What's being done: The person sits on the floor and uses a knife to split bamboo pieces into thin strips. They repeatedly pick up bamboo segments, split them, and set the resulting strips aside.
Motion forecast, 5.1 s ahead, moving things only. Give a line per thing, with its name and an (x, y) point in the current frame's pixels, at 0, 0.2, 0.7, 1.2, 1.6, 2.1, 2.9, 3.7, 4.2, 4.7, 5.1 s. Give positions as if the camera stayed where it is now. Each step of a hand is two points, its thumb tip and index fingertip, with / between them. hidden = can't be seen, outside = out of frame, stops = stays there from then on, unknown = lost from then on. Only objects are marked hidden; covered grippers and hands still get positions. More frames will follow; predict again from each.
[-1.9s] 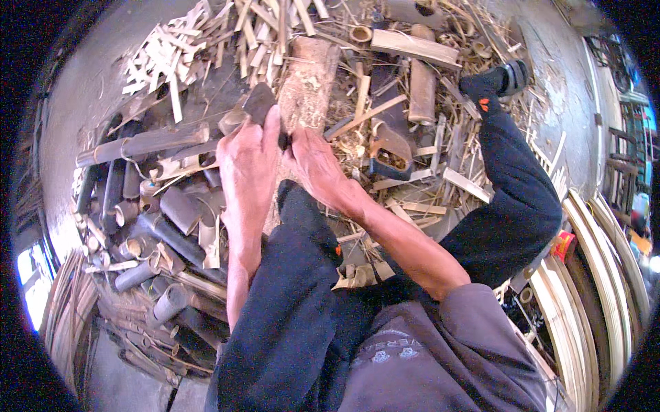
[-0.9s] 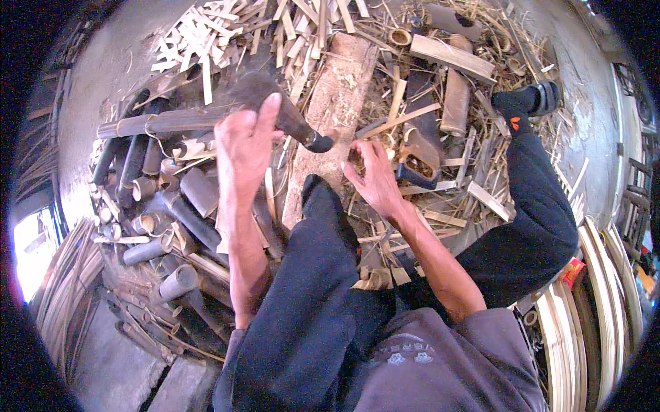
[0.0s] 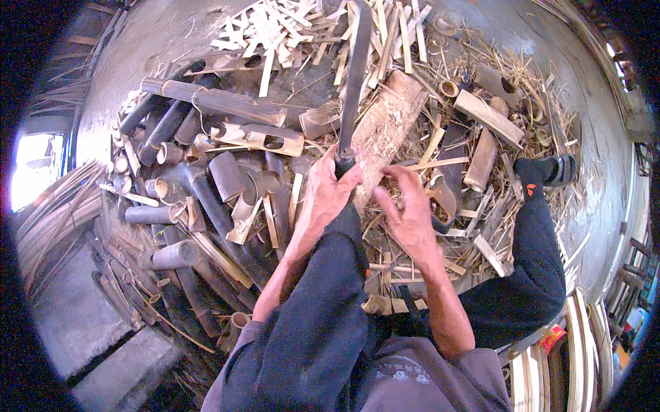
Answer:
large knife with black handle: (353, 103) (353, 113) (372, 139) (388, 140) (390, 139) (366, 139) (401, 165) (396, 169) stops
split bamboo section with round holes: (258, 138) (258, 138) (258, 138) (258, 138) (258, 138) (258, 138) (258, 138) (255, 161) (259, 158) (257, 146) (257, 146)
left hand: (362, 161)/(358, 155) (356, 176)/(352, 176) (357, 192)/(345, 182) (354, 194)/(346, 182) (356, 192)/(347, 180) (349, 188)/(340, 181) (378, 173)/(381, 176) (244, 165)/(248, 159) (239, 168)/(246, 166) (283, 156)/(269, 157) (302, 170)/(294, 163)
right hand: (378, 194)/(387, 172) (390, 178)/(389, 172) (360, 179)/(364, 177) (360, 183)/(360, 181) (359, 180)/(363, 179) (385, 170)/(384, 170) (417, 201)/(415, 201) (404, 212)/(408, 203) (402, 212)/(405, 215) (398, 212)/(404, 210) (401, 210)/(405, 209)

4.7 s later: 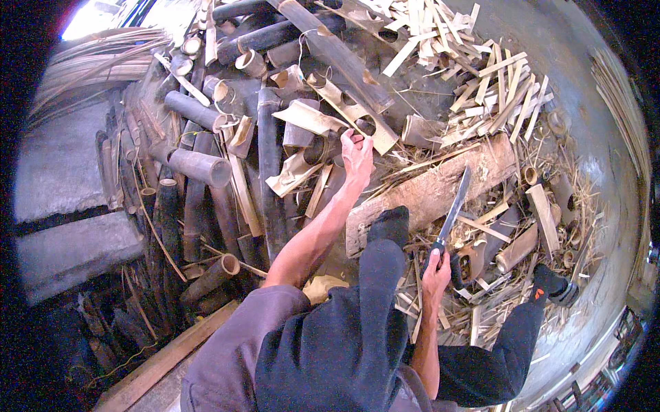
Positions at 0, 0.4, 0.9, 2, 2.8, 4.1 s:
long notched half-bamboo piece: (333, 193) (333, 193) (333, 193) (327, 185) (310, 151) (297, 174)
long flat bamboo strip: (353, 187) (353, 187) (353, 187) (353, 187) (353, 187) (342, 173)
left hand: (370, 139)/(353, 131) (381, 163)/(378, 153) (369, 219)/(370, 212) (297, 226)/(309, 221) (287, 169)/(270, 136) (335, 204)/(335, 208)

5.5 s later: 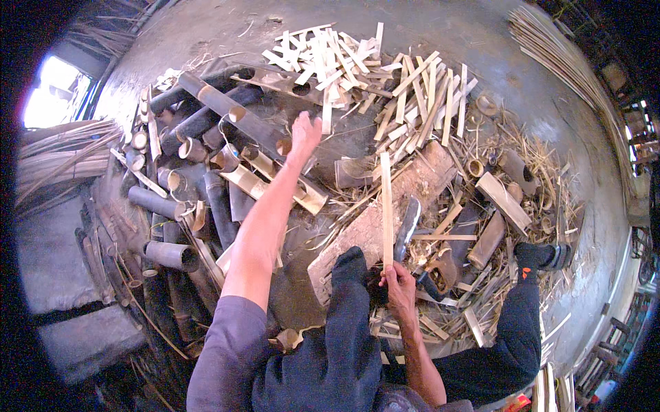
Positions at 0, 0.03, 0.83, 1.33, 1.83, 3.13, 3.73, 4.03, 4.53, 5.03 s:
long flat bamboo strip: (387, 211) (383, 212) (356, 203) (396, 202) (434, 120) hidden hidden hidden hidden hidden
short pale bamboo strip: (327, 111) (327, 111) (346, 214) (314, 106) (314, 85) (312, 86) (375, 197) (365, 219) hidden hidden
flat bamboo strips: hidden hidden hidden hidden hidden (387, 212) (384, 209) (373, 232) (377, 240) (376, 241)
left hand: (315, 122)/(307, 122) (314, 119)/(306, 120) (346, 251)/(348, 247) (300, 122)/(296, 113) (365, 269)/(366, 268) (324, 110)/(326, 110) (385, 260)/(386, 250) (372, 202)/(379, 192) (373, 199)/(379, 202) (372, 199)/(379, 203)
right hand: (386, 269)/(379, 270) (384, 270)/(378, 270) (359, 267)/(359, 262) (388, 257)/(381, 259) (424, 148)/(417, 153) (397, 254)/(397, 252) (395, 242)/(392, 240) (382, 259)/(381, 258) (387, 266)/(389, 260) (386, 268)/(386, 261)

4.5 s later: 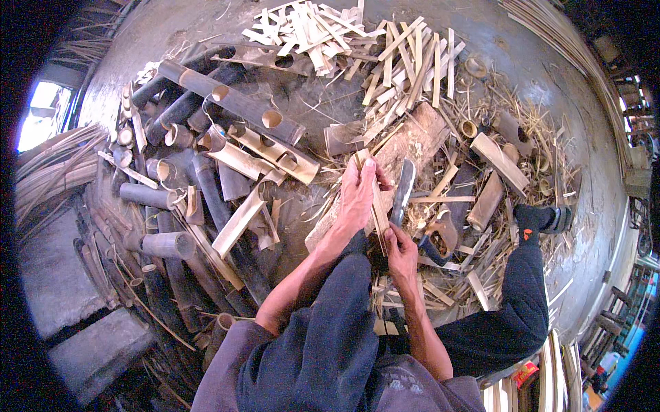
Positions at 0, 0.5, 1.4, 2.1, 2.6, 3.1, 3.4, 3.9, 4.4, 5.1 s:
flat bamboo strips: (376, 204) (375, 205) (357, 184) (336, 177) (367, 200) (352, 181) (368, 210) (388, 176) (361, 198) hidden
left hand: (371, 161)/(377, 164) (370, 161)/(376, 165) (356, 166)/(373, 168) (339, 164)/(355, 182) (388, 208)/(388, 214) (367, 180)/(373, 194) (359, 177)/(363, 186) (399, 185)/(396, 203) (364, 189)/(373, 194) (249, 208)/(238, 196)
right hand: (388, 231)/(390, 226) (387, 233)/(387, 226) (384, 226)/(383, 235) (370, 232)/(365, 238) (371, 238)/(364, 248) (383, 244)/(373, 246) (389, 249)/(373, 255) (378, 257)/(382, 258) (388, 244)/(390, 231) (395, 253)/(408, 233)

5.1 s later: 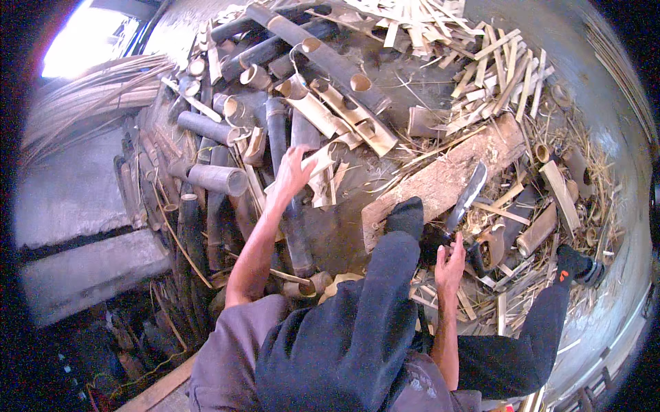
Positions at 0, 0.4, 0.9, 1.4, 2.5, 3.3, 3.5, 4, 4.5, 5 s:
large knife with black handle: (465, 201) (465, 201) (470, 226) (465, 222) (484, 172) (503, 159) (481, 162) (485, 147) (493, 165) (460, 200)
long notched half-bamboo piece: (315, 163) (315, 159) (349, 190) (325, 207) (497, 142) (534, 157) (488, 136) (498, 136) (499, 149) (500, 144)
left hand: (315, 163)/(307, 148) (290, 187)/(292, 172) (341, 221)/(338, 224) (318, 260)/(311, 255) (451, 183)/(452, 168) (469, 185)/(469, 172) (455, 181)/(456, 172) (481, 160)/(480, 147) (480, 156)/(477, 151) (453, 150)/(451, 135)
right hand: (443, 249)/(461, 234) (434, 243)/(466, 224) (452, 247)/(471, 237) (447, 249)/(465, 241) (477, 217)/(471, 203) (472, 227)/(479, 221) (466, 207)/(473, 203) (474, 200)/(484, 196) (485, 213)/(490, 212) (447, 234)/(450, 241)

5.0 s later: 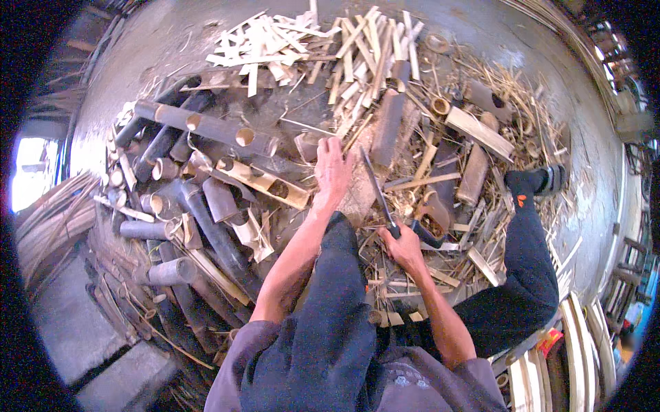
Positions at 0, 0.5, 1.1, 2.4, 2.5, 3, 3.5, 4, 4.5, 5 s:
large knife with black handle: (378, 194) (373, 190) (383, 176) (363, 177) (365, 168) (403, 160) (354, 166) (357, 203) (337, 224) (325, 205)
long notched half-bamboo piece: (389, 124) (368, 116) stops
thin bamboo strip: hidden hidden (331, 180) (367, 200) (371, 199) (394, 189) (362, 201) (335, 198) stops
left hand: (349, 154)/(340, 142) (333, 143)/(335, 136) (316, 165)/(318, 162) (370, 205)/(374, 196) (371, 204)/(376, 197) (393, 202)/(393, 192) (364, 197)/(355, 201) (312, 195)/(311, 207) (302, 206)/(305, 218) (301, 193)/(303, 205)
right hand: (384, 229)/(391, 232) (377, 228)/(385, 228) (383, 231)/(385, 224) (382, 215)/(371, 210) (384, 218)/(378, 205) (401, 215)/(400, 193) (366, 217)/(365, 217) (366, 225)/(366, 232) (353, 245)/(353, 251) (357, 249)/(354, 248)

